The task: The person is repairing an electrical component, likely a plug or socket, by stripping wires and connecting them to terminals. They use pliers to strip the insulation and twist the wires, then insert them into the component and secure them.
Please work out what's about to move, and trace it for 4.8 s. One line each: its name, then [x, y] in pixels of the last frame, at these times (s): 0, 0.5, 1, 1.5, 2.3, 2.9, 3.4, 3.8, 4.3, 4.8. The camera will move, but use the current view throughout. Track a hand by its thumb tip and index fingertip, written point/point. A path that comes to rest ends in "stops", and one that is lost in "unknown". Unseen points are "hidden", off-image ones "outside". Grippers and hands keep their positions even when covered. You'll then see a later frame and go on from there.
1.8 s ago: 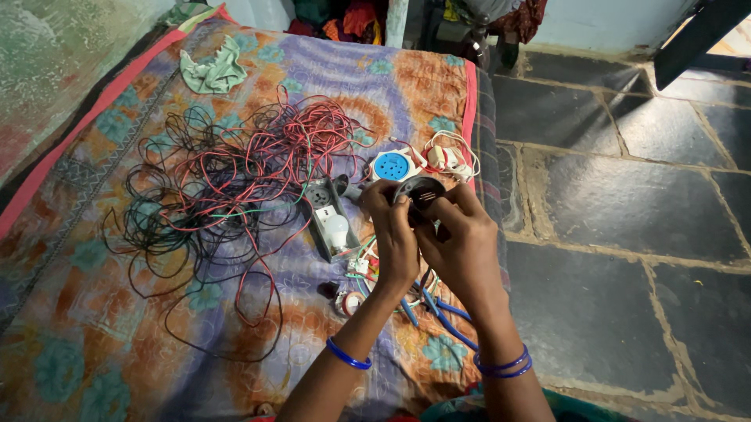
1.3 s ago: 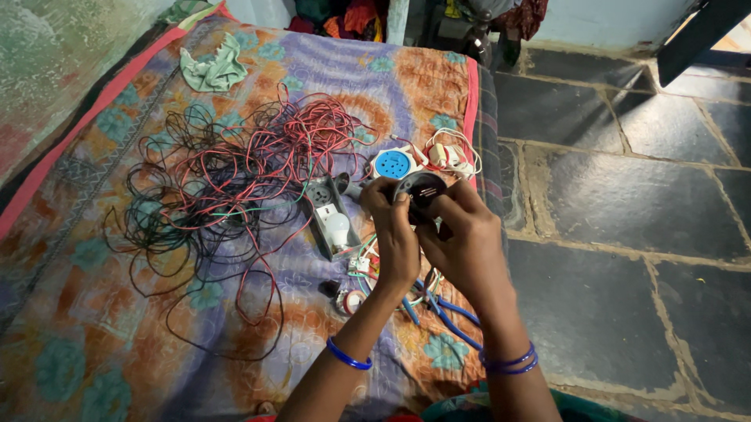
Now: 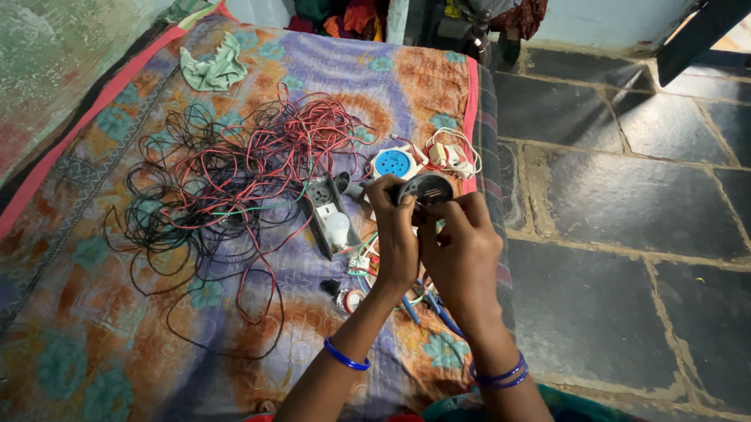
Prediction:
black round bulb holder: [425, 191] [426, 191] [430, 194] [425, 194] [394, 219] [389, 233] stops
thin green wire: [368, 251] [366, 252] [370, 250] [367, 250] [393, 263] [389, 260] [389, 260] [390, 258] [389, 260] [385, 264]
left hand: [406, 198]/[403, 187] [409, 200]/[407, 187] [415, 204]/[409, 188] [408, 194]/[416, 186] [389, 216]/[385, 212] [386, 217]/[384, 215] [388, 212]/[388, 208] [389, 209]/[396, 208] [393, 205]/[393, 202] [394, 204]/[402, 204]
right hand: [426, 215]/[430, 209] [426, 212]/[430, 204] [429, 208]/[432, 198] [419, 210]/[427, 200] [403, 218]/[406, 218] [397, 224]/[391, 219] [395, 223]/[392, 216] [402, 218]/[398, 220] [399, 216]/[397, 216] [411, 213]/[404, 217]

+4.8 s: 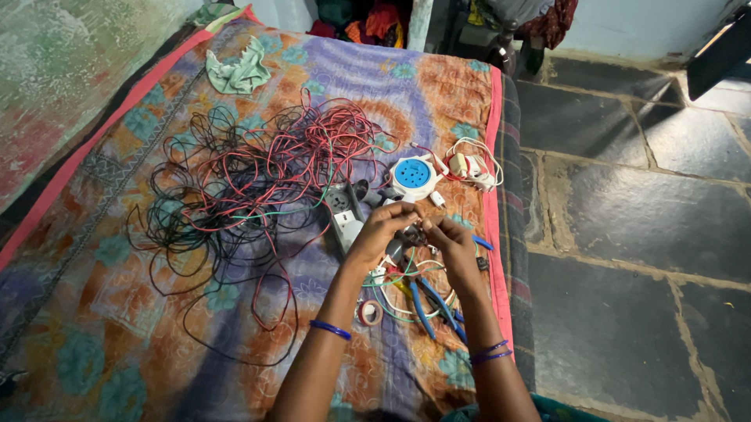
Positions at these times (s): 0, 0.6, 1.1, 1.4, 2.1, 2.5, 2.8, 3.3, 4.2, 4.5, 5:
black round bulb holder: [408, 238] [409, 239] [415, 231] [422, 232] [415, 233] [415, 236] [417, 227] [415, 230] [417, 229] stops
thin green wire: [401, 274] [401, 275] [406, 268] [405, 272] [404, 272] [394, 259] [407, 260] [406, 261] [406, 262] [410, 257] [410, 256]
left hand: [412, 215]/[421, 215] [417, 205]/[418, 206] [422, 209]/[423, 197] [428, 211]/[430, 205] [413, 209]/[413, 207] [380, 191]/[375, 191] [416, 193]/[410, 198] [421, 200]/[421, 209] [415, 194]/[422, 197] [434, 204]/[432, 205] [423, 203]/[428, 203]
right hand: [429, 224]/[422, 228] [429, 221]/[427, 224] [434, 217]/[432, 214] [436, 217]/[434, 215] [433, 222]/[428, 222] [440, 220]/[436, 219] [434, 217]/[432, 215] [431, 219]/[430, 214] [440, 217]/[437, 216] [436, 216]/[436, 215] [432, 219]/[431, 213]

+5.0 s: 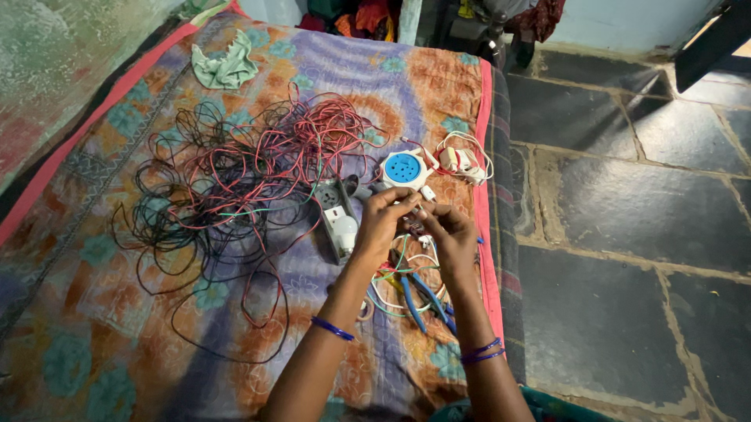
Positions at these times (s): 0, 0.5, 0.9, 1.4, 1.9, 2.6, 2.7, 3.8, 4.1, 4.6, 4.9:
left hand: [414, 198]/[420, 197] [408, 188]/[418, 187] [427, 201]/[427, 194] [425, 196]/[428, 195] [424, 199]/[427, 201] [424, 192]/[422, 200] [424, 193]/[423, 198] [427, 198]/[429, 200] [430, 199]/[434, 198] [431, 198]/[431, 194] [427, 194]/[430, 195]
right hand: [424, 214]/[423, 208] [436, 210]/[433, 209] [439, 210]/[437, 204] [435, 213]/[432, 204] [436, 211]/[426, 211] [424, 215]/[424, 210] [424, 215]/[423, 211] [437, 209]/[428, 215] stops

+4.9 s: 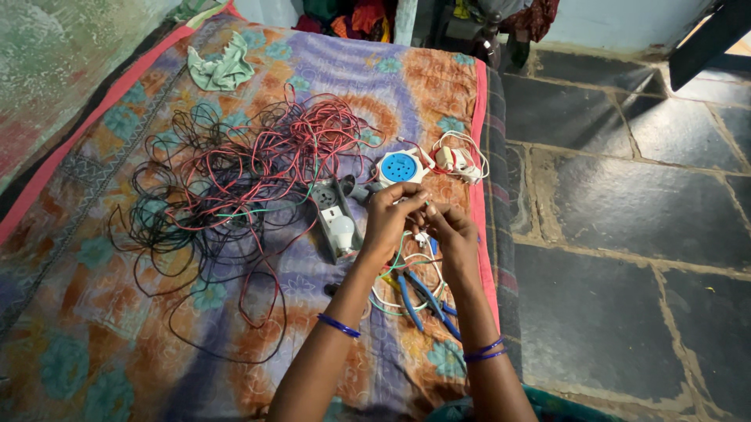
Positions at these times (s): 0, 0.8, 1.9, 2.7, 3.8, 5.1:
black round bulb holder: [417, 218] [417, 218] [418, 208] [411, 193] [402, 198] [405, 198]
left hand: [424, 194]/[427, 195] [424, 190]/[426, 196] [411, 195]/[402, 183] [392, 190]/[398, 177] [387, 194]/[391, 181] [391, 198]/[391, 183]
right hand: [433, 208]/[423, 211] [429, 211]/[424, 212] [441, 205]/[432, 214] [428, 209]/[428, 200] [415, 218]/[416, 196] [417, 227]/[418, 194]

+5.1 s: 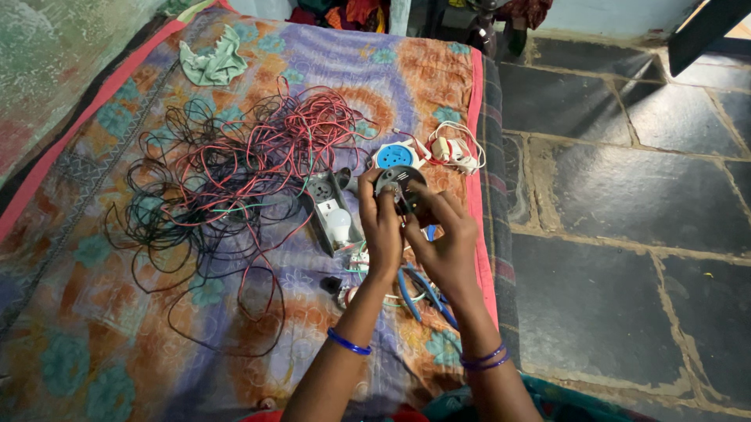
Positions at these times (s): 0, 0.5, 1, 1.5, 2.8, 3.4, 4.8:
black round bulb holder: [400, 189] [396, 212] hidden hidden hidden [418, 216] [395, 204]
blue-handled wire stripper: [431, 232] [431, 232] [431, 232] [438, 220] [448, 183] [443, 191] [439, 205]
thin green wire: [405, 240] [396, 242] [398, 224] [397, 223] [403, 222] hidden [400, 235]
left hand: [387, 189]/[387, 173] [390, 192]/[387, 178] [387, 181]/[385, 177] [386, 182]/[389, 176] [393, 188]/[404, 189] [423, 202]/[419, 196] [394, 179]/[399, 175]
right hand: [412, 217]/[413, 183] [414, 205]/[413, 195] [458, 191]/[459, 184] [452, 232]/[464, 225] [461, 192]/[462, 201] [435, 201]/[432, 199] [424, 221]/[433, 179]

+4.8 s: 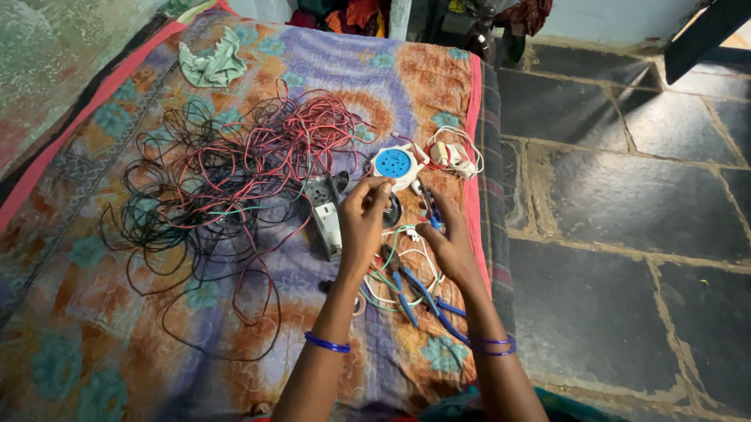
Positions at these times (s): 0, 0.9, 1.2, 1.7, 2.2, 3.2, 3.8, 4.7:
black round bulb holder: [390, 211] [394, 215] [395, 215] [398, 213] [405, 214] [401, 214] [404, 215] [405, 219]
left hand: [388, 186]/[393, 183] [400, 191]/[401, 182] [399, 191]/[400, 183] [398, 189]/[401, 182] [405, 186]/[409, 180] [402, 185]/[405, 184] [402, 187]/[407, 182] [408, 186]/[414, 179]
right hand: [418, 228]/[428, 186] [426, 230]/[436, 182] [428, 228]/[437, 188] [430, 229]/[435, 201] [424, 233]/[412, 216] [426, 234]/[443, 182] [426, 230]/[437, 189] [431, 237]/[412, 226]

